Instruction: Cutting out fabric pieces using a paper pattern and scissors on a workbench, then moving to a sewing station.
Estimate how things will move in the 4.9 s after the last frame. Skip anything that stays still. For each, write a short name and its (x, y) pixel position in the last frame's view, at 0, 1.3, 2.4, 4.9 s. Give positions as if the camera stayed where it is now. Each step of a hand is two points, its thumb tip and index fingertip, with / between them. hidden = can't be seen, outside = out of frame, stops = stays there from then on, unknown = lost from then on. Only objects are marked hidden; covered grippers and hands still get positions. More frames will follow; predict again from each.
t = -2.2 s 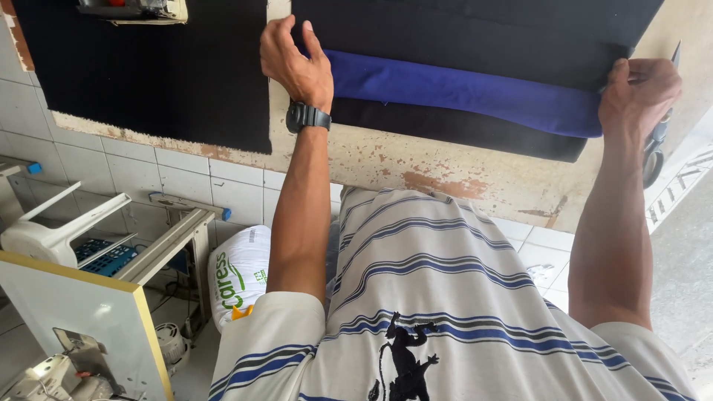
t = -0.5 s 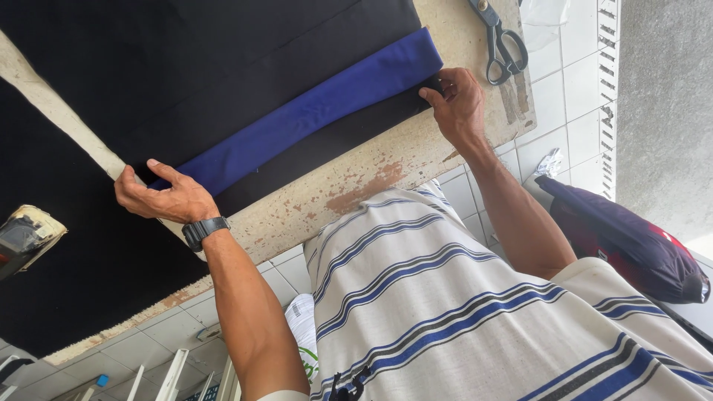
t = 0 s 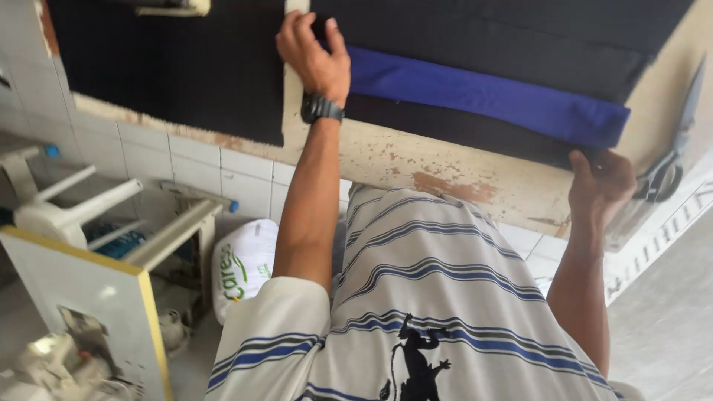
blue and white fabric pattern piece: (474, 94) (482, 90) (504, 79) outside
folded black fabric sheet: (490, 45) (496, 36) (547, 44) (547, 44)
left hand: (325, 20)/(312, 16) (332, 15)/(315, 8) (408, 64)/(398, 39) outside
right hand: (574, 151)/(596, 150) (576, 146)/(598, 153) (578, 140)/(613, 130) unknown

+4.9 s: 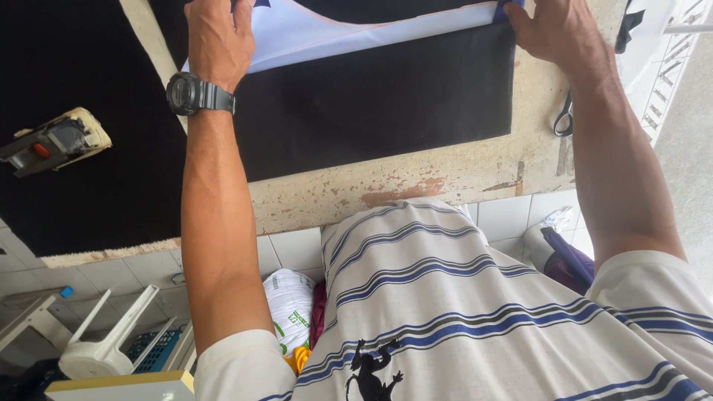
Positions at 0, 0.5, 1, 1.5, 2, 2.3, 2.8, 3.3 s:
blue and white fabric pattern piece: (340, 38) (340, 35) (339, 34) (347, 27) (349, 23) (349, 23) (379, 28) (385, 27)
folded black fabric sheet: (368, 95) (368, 95) (368, 95) (368, 95) (368, 95) (371, 69) (377, 78) (371, 79)
left hand: outside outside outside outside outside (462, 9)/(466, 4) outside outside

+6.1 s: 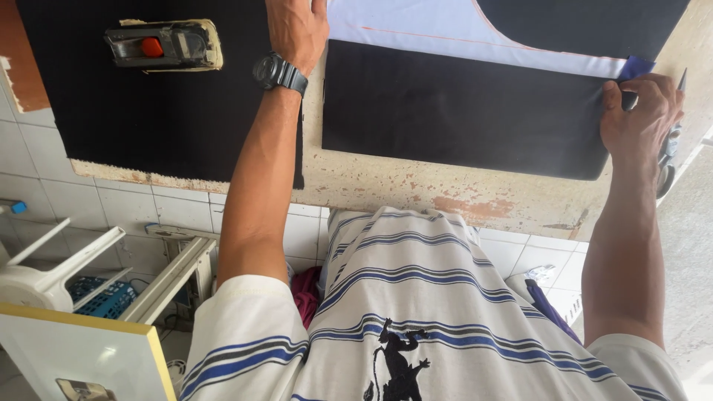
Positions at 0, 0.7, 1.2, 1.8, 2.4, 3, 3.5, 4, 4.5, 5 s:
large black-handled tailor scissors: (672, 143) (672, 143) (672, 143) (672, 143) (677, 127) (680, 137) outside outside outside outside
blue and white fabric pattern piece: hidden hidden hidden (483, 28) (619, 69) stops
right hand: (605, 80)/(618, 88) (609, 79)/(619, 89) (611, 76)/(622, 83) (623, 85)/(632, 82) (674, 163)/(673, 140) (692, 182)/(697, 163) outside outside outside outside

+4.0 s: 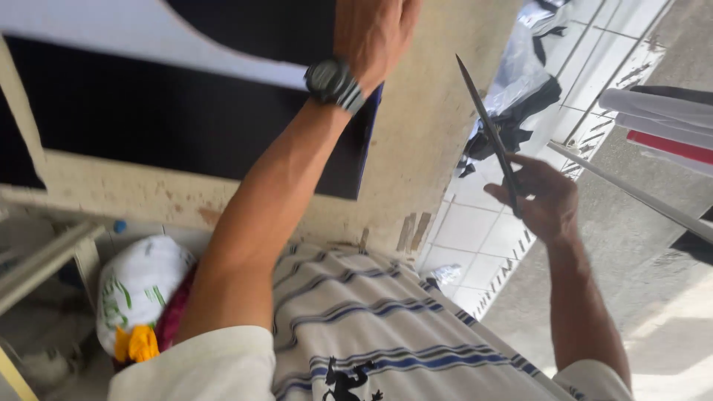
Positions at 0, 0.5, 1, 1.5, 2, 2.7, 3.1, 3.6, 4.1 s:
large black-handled tailor scissors: (495, 139) (499, 112) (462, 94) (459, 94) (455, 93) (437, 87) (436, 85) (409, 86) (386, 78)
right hand: (489, 186)/(508, 155) (529, 153)/(524, 121) (494, 131)/(484, 100) (486, 129)/(480, 98) (480, 130)/(479, 102) (463, 124)/(457, 93) (461, 122)/(456, 93) (430, 121)/(431, 93) (404, 116)/(414, 91)

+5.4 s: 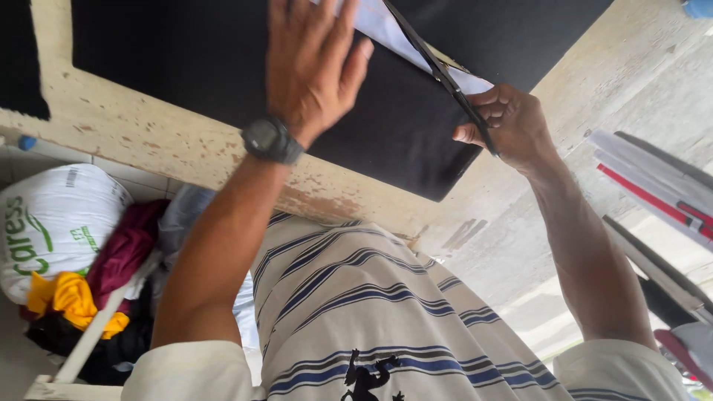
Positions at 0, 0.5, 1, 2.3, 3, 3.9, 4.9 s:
large black-handled tailor scissors: (448, 80) (418, 72) (379, 47) outside outside outside outside
right hand: (453, 133)/(472, 110) (415, 129)/(436, 112) (366, 103)/(394, 95) (311, 8)/(344, 30) (463, 24)/(474, 2) outside outside

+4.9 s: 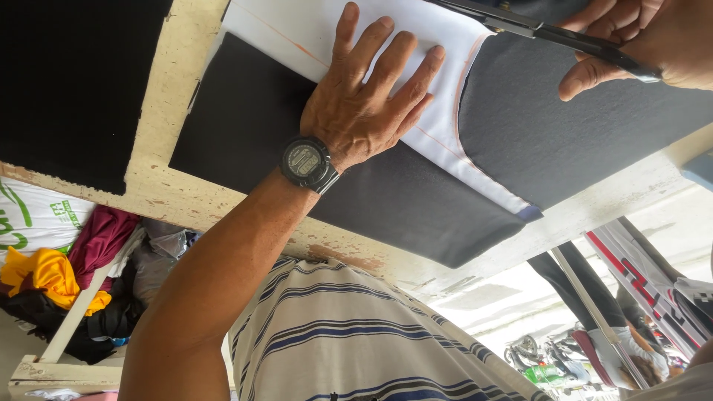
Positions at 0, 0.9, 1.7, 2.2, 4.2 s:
large black-handled tailor scissors: (540, 30) (484, 20) (442, 14) (502, 261) (491, 278)
left hand: (431, 88)/(439, 53) (437, 86)/(440, 57) (439, 79)/(439, 56) (449, 96)/(456, 22) outside
right hand: (579, 100)/(568, 39) (519, 88)/(512, 26) (457, 85)/(456, 21) (474, 283)/(484, 267) (441, 275)/(460, 274)

